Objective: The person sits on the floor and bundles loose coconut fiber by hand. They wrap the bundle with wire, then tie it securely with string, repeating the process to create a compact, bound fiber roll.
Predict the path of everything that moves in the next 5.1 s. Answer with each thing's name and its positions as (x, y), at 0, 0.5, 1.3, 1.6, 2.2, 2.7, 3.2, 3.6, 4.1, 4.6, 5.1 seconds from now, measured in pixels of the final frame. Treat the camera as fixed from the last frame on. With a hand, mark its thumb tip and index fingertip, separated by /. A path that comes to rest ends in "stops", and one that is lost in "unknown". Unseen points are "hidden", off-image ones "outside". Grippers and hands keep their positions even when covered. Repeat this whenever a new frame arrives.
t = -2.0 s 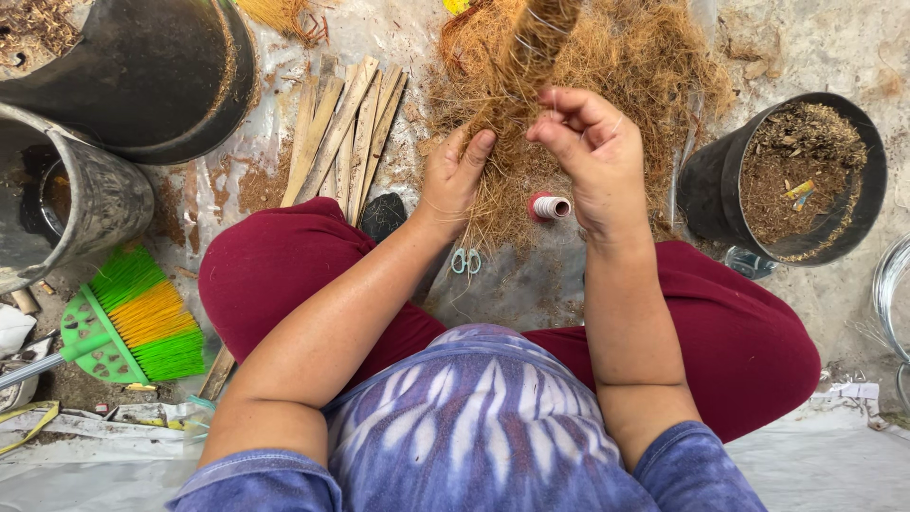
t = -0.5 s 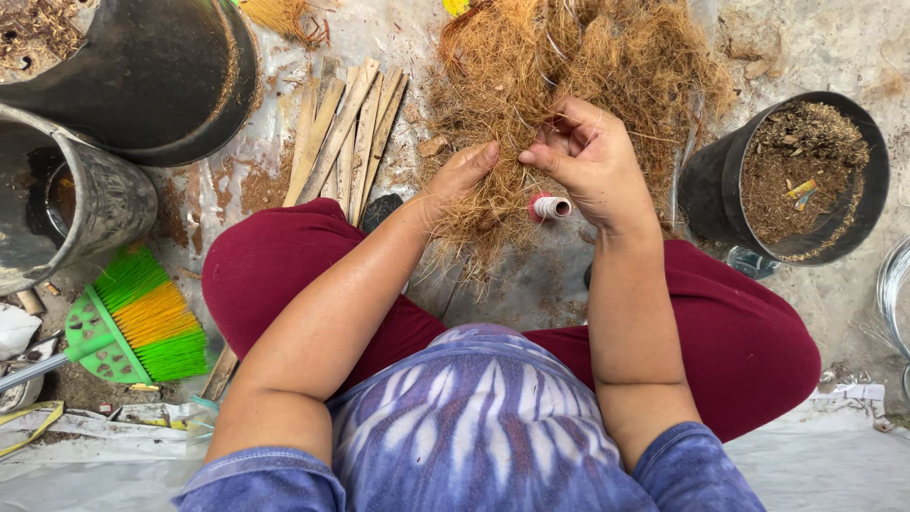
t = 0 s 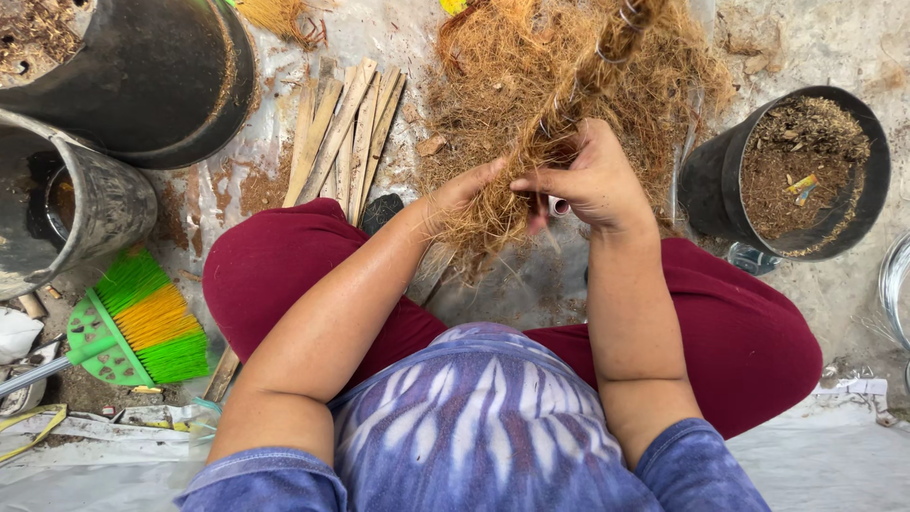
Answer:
coconut fiber roll on a wooden stick: (547, 131) (553, 115) (488, 85) (505, 84) (486, 86) (515, 107) (520, 111) stops
thin white string: hidden hidden (544, 105) (608, 121) (505, 128) (577, 119) (585, 126) (597, 123) (607, 121) (605, 120) (598, 119)
left hand: (499, 156)/(541, 182) (525, 198)/(523, 116) (484, 121)/(475, 99) (495, 129)/(499, 108) (482, 120)/(482, 96) (494, 148)/(514, 180) (488, 131)/(527, 130) (491, 142)/(497, 109) (476, 120)/(508, 134) (477, 116)/(491, 121) (512, 149)/(514, 116)
right hand: (519, 184)/(523, 158) (534, 128)/(545, 107) (610, 116)/(595, 132) (629, 124)/(620, 144) (510, 153)/(538, 177) (523, 140)/(528, 136) (523, 152)/(526, 143) (527, 121)/(543, 123) (545, 120)/(546, 117) (545, 123)/(540, 99) (544, 113)/(550, 111)

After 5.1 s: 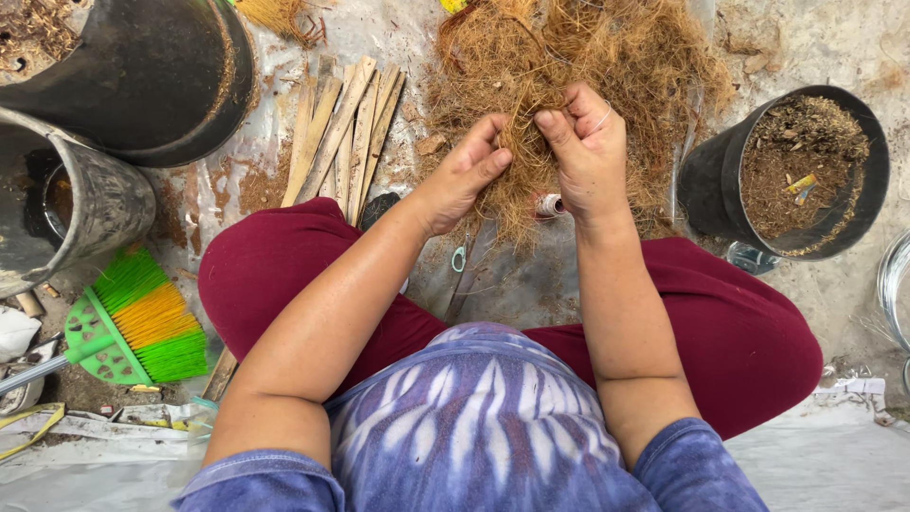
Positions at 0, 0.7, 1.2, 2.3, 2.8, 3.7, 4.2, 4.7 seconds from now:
coconut fiber roll on a wooden stick: (523, 108) (506, 102) (486, 101) (489, 108) (490, 107) (532, 128) (548, 126) (555, 123)
thin white string: (598, 120) (588, 119) (503, 135) (542, 121) (551, 126) hidden hidden hidden
left hand: (512, 150)/(514, 116) (510, 158)/(515, 127) (496, 145)/(499, 117) (474, 135)/(502, 132) (467, 129)/(498, 140) (487, 164)/(517, 219) (501, 153)/(530, 202) (529, 187)/(537, 161)
right hand: (544, 113)/(551, 111) (518, 146)/(543, 109) (500, 161)/(511, 149) (590, 141)/(568, 160) (507, 134)/(525, 132) (539, 171)/(515, 142) (530, 166)/(524, 134) (545, 147)/(543, 115)

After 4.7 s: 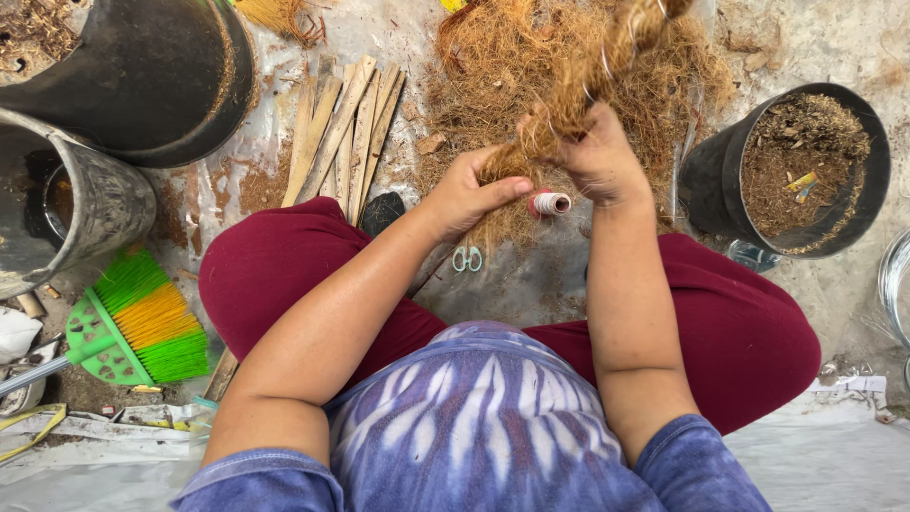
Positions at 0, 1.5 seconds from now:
coconut fiber roll on a wooden stick: (555, 121) (508, 103)
left hand: (528, 185)/(536, 159) (510, 158)/(509, 137)
right hand: (544, 145)/(543, 113) (528, 138)/(549, 158)

